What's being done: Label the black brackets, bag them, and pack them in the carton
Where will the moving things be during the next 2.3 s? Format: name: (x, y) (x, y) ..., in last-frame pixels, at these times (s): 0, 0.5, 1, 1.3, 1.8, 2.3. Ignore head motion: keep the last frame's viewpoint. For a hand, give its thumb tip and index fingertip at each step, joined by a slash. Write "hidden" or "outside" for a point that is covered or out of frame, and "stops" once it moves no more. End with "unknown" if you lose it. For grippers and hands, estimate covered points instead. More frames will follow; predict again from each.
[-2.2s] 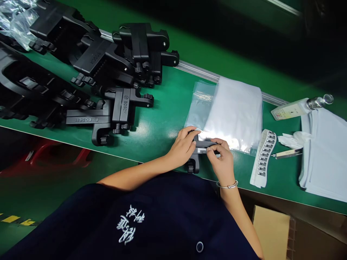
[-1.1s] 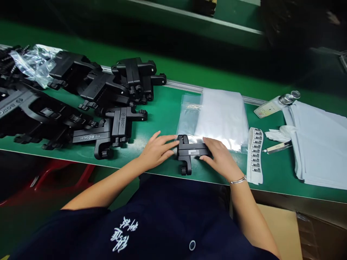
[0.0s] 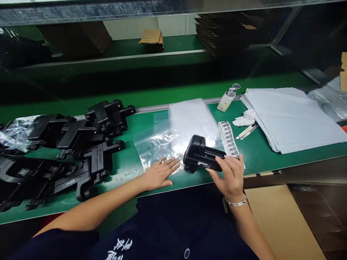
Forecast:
black plastic bracket: (204, 155) (205, 155) (206, 156) (186, 179) (190, 168) hidden
clear plastic bag: (157, 148) (169, 152) (176, 155) (179, 154) (166, 159) (170, 157)
small barcode sticker: hidden hidden hidden (196, 181) (196, 168) hidden
left hand: (173, 175)/(179, 159) (180, 173)/(185, 158) (173, 164)/(177, 163) (174, 151)/(181, 149) (178, 171)/(189, 160) (208, 189)/(222, 188)
right hand: (210, 166)/(213, 157) (213, 159)/(214, 152) (214, 159)/(210, 156) (196, 191)/(198, 173) (200, 174)/(204, 164) unknown

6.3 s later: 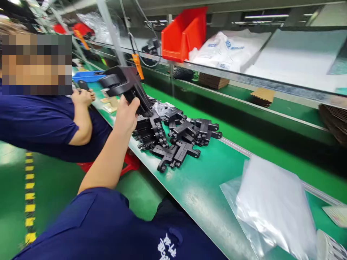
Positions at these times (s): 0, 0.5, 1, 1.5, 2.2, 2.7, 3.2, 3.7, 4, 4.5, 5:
black plastic bracket: (128, 87) (240, 226) (244, 226) (248, 236) (233, 217) (224, 228) (236, 212) (232, 190) (240, 198) (248, 233) (250, 226)
left hand: (139, 94)/(146, 94) (243, 215)/(250, 209) (250, 234)/(241, 206) (242, 245)/(247, 211) (231, 199)/(229, 191) (211, 236)/(219, 226) (230, 185)/(230, 188) (219, 167)/(225, 177) (230, 173)/(232, 178) (254, 201)/(255, 203) (235, 213)/(238, 191)

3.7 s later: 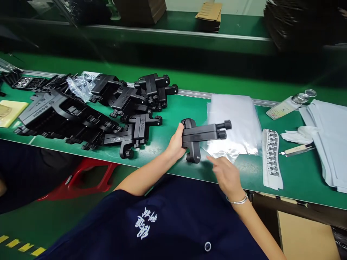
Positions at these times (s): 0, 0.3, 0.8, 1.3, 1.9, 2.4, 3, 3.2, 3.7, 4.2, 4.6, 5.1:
black plastic bracket: (201, 135) (206, 139) (218, 160) (217, 156) (196, 155) (189, 144) (195, 144) (195, 144) (195, 144) (195, 144) (197, 147) (201, 153)
white strip of barcode labels: (272, 158) (272, 158) (272, 158) (272, 158) (272, 158) (272, 158) (275, 170) (281, 172) (276, 169) (276, 166) (279, 151) (276, 155)
small barcode sticker: hidden hidden hidden hidden hidden (272, 173) (274, 185) (284, 188) (281, 183) (273, 174) (265, 167) (205, 156)
left hand: (181, 122)/(191, 128) (189, 122)/(196, 126) (213, 137)/(216, 137) (197, 157)/(203, 134) (198, 134)/(207, 142) (192, 132)/(188, 127) (270, 190)/(270, 191) (280, 191)/(282, 180) (283, 186)/(282, 184) (268, 167)/(271, 152) (192, 134)/(196, 132) (197, 144)/(202, 140)
right hand: (215, 166)/(205, 158) (224, 156)/(229, 142) (228, 154)/(220, 152) (241, 166)/(236, 152) (197, 168)/(205, 153) (283, 183)/(294, 187) (279, 196)/(280, 193) (292, 201)/(292, 196) (295, 195)/(289, 189) (277, 195)/(277, 183) (273, 172)/(270, 171) (211, 153)/(211, 157)

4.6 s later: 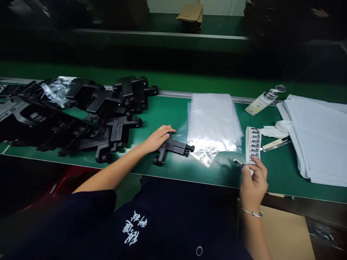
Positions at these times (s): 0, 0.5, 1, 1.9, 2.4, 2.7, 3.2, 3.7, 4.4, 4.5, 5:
black plastic bracket: (172, 147) (177, 152) (175, 154) (175, 154) (180, 155) (180, 155) (262, 184) (280, 183) (264, 189) (254, 194) (228, 191)
clear plastic bag: (200, 148) (200, 148) (200, 148) (200, 148) (200, 148) (200, 148) (203, 158) (203, 161) (211, 160) (207, 163) (203, 156)
small barcode sticker: (238, 162) (181, 155) (180, 154) (180, 155) (182, 156) (183, 157) (269, 195) hidden hidden hidden (242, 198)
left hand: (168, 134)/(175, 132) (174, 144)/(179, 139) (174, 145)/(179, 139) (171, 165)/(178, 158) (182, 171)/(188, 160) (157, 136)/(163, 129) (196, 190)/(208, 180) (206, 185)/(219, 175) (195, 165)/(196, 162) (196, 161)/(193, 160) (193, 151)/(192, 154)
right hand: (245, 167)/(242, 166) (186, 152)/(187, 156) (184, 151)/(185, 156) (185, 155)/(185, 152) (190, 158)/(188, 145) (193, 165)/(193, 151) (268, 205)/(282, 196) (285, 201)/(278, 189) (265, 201)/(262, 187) (257, 203)/(260, 188) (241, 204)/(243, 186)

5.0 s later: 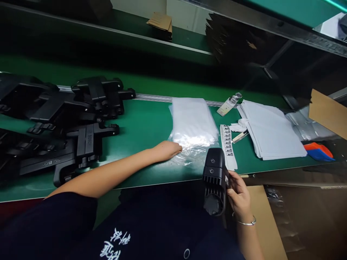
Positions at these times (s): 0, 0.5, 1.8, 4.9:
black plastic bracket: (216, 179) (207, 157) (169, 163) hidden
clear plastic bag: (190, 154) (189, 142) (183, 154) hidden
small barcode sticker: (227, 181) hidden (165, 168) hidden
left hand: (180, 151)/(179, 155) (197, 162)/(206, 156) (170, 158)/(173, 135) (163, 145)/(163, 132)
right hand: (227, 186)/(226, 172) (210, 169)/(215, 161) (209, 151)/(219, 136) (195, 168)/(202, 143)

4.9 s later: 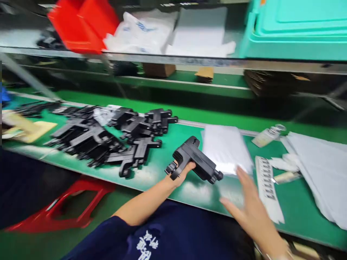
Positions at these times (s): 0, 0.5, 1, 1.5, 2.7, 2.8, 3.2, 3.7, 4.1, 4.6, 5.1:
black plastic bracket: (193, 159) (201, 180) (198, 177) (206, 184) (200, 174) (199, 173) (203, 172) (206, 173) (209, 174) (213, 177) (201, 173)
left hand: (193, 163)/(194, 153) (195, 167)/(197, 165) (189, 162)/(193, 165) (192, 189)/(199, 176) (190, 169)/(190, 159) (189, 161)/(192, 160) (187, 161)/(192, 158) unknown
right hand: (221, 194)/(230, 169) (214, 196)/(218, 174) (222, 189)/(220, 180) (215, 192)/(220, 177) (218, 181)/(218, 185) (218, 181)/(217, 182) (225, 173)/(222, 184) (198, 187)/(196, 174) (223, 172)/(215, 172) (221, 187)/(228, 174) (219, 174)/(218, 177)

